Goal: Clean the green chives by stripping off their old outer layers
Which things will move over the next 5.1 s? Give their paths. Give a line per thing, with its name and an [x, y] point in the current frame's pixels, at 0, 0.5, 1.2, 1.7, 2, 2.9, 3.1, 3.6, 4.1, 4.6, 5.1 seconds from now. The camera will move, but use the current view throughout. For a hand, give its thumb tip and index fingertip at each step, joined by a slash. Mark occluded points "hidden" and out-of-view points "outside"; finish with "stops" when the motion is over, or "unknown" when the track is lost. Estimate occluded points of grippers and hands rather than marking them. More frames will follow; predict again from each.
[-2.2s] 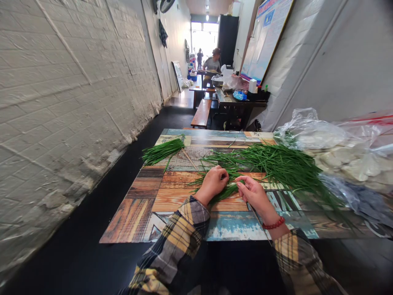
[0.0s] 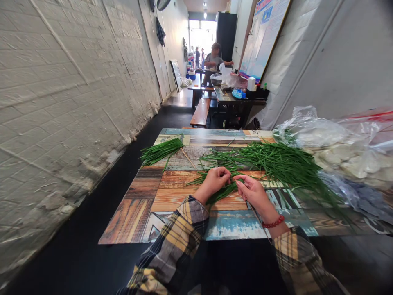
left hand: [230, 177]/[230, 180] [232, 177]/[232, 180] [233, 180]/[234, 183] [225, 177]/[227, 178] [226, 184]/[228, 185] [225, 178]/[230, 179] [230, 177]/[232, 180] [231, 177]/[232, 180] [231, 177]/[233, 180] [234, 180]/[236, 183] [230, 187]/[233, 188]

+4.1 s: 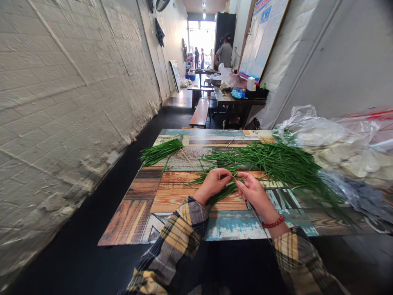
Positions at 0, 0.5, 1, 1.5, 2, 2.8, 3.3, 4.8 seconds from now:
left hand: [230, 178]/[233, 180] [233, 180]/[236, 183] [230, 188]/[232, 188] [225, 180]/[229, 180] [230, 177]/[229, 177] [231, 178]/[233, 181] [231, 179]/[234, 182] [223, 176]/[225, 179]

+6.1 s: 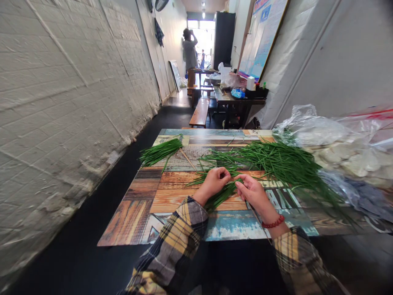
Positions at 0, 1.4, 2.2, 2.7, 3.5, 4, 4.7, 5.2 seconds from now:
left hand: [229, 177]/[230, 180] [229, 180]/[231, 181] [220, 171]/[224, 172] [220, 177]/[222, 179] [222, 177]/[228, 176] [227, 172]/[225, 175] [231, 177]/[231, 179] [230, 177]/[230, 180]

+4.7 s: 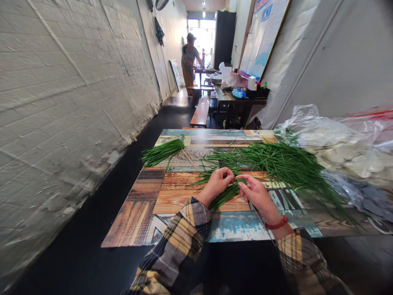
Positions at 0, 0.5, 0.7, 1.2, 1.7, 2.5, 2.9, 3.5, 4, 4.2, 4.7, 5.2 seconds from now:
left hand: [234, 177]/[234, 180] [233, 178]/[233, 180] [234, 178]/[234, 180] [235, 179]/[235, 181] [235, 179]/[236, 181] [233, 179]/[235, 181] [234, 178]/[234, 180] [233, 178]/[234, 180] [232, 179]/[234, 181] [232, 180]/[234, 182] [232, 180]/[236, 183] [240, 181]/[236, 192]

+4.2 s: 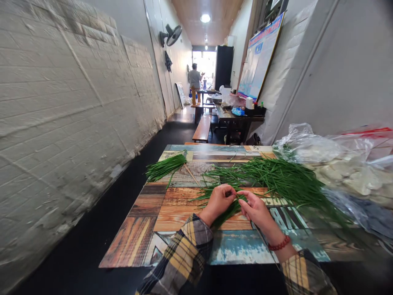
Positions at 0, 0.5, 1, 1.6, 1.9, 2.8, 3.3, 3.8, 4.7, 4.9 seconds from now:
small bunch of green chives: [230, 211] [230, 209] [231, 208] [230, 201] [230, 201] [231, 206] [229, 204] [231, 204] [223, 201] [226, 199]
left hand: [234, 196]/[236, 198] [234, 196]/[237, 199] [241, 197]/[238, 208] [233, 189]/[229, 200] [235, 190]/[230, 202] [240, 195]/[235, 207] [224, 188]/[226, 190] [227, 193]/[228, 197] [224, 184]/[224, 185] [224, 184]/[223, 184]
right hand: [238, 199]/[237, 194] [238, 198]/[237, 195] [238, 198]/[236, 195] [236, 200]/[235, 206] [236, 201]/[234, 205] [237, 199]/[238, 208] [239, 201]/[242, 208] [240, 197]/[238, 197] [230, 189]/[231, 193] [233, 188]/[234, 191]

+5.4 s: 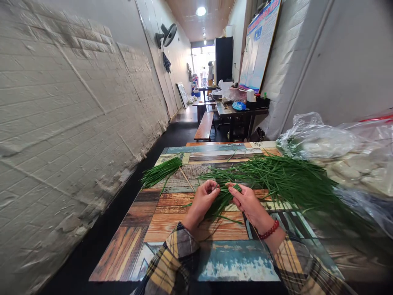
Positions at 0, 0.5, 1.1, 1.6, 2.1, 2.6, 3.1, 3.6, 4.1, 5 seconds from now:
small bunch of green chives: [222, 202] [222, 203] [222, 203] [221, 203] [220, 203] [222, 205] [221, 207] [220, 209] [220, 209] [218, 207]
left hand: [222, 189]/[218, 190] [227, 192]/[222, 197] [227, 193]/[224, 199] [223, 190]/[221, 193] [222, 188]/[218, 198] [223, 192]/[223, 196] [224, 191]/[222, 202] [223, 192]/[227, 204] [223, 193]/[227, 205] [221, 188]/[220, 192]
right hand: [228, 187]/[227, 188] [225, 189]/[226, 191] [227, 189]/[227, 188] [228, 190]/[226, 191] [228, 190]/[227, 191] [226, 190]/[227, 191] [227, 192]/[228, 193] [228, 194]/[227, 195] [227, 196]/[225, 197] [227, 196]/[223, 191]

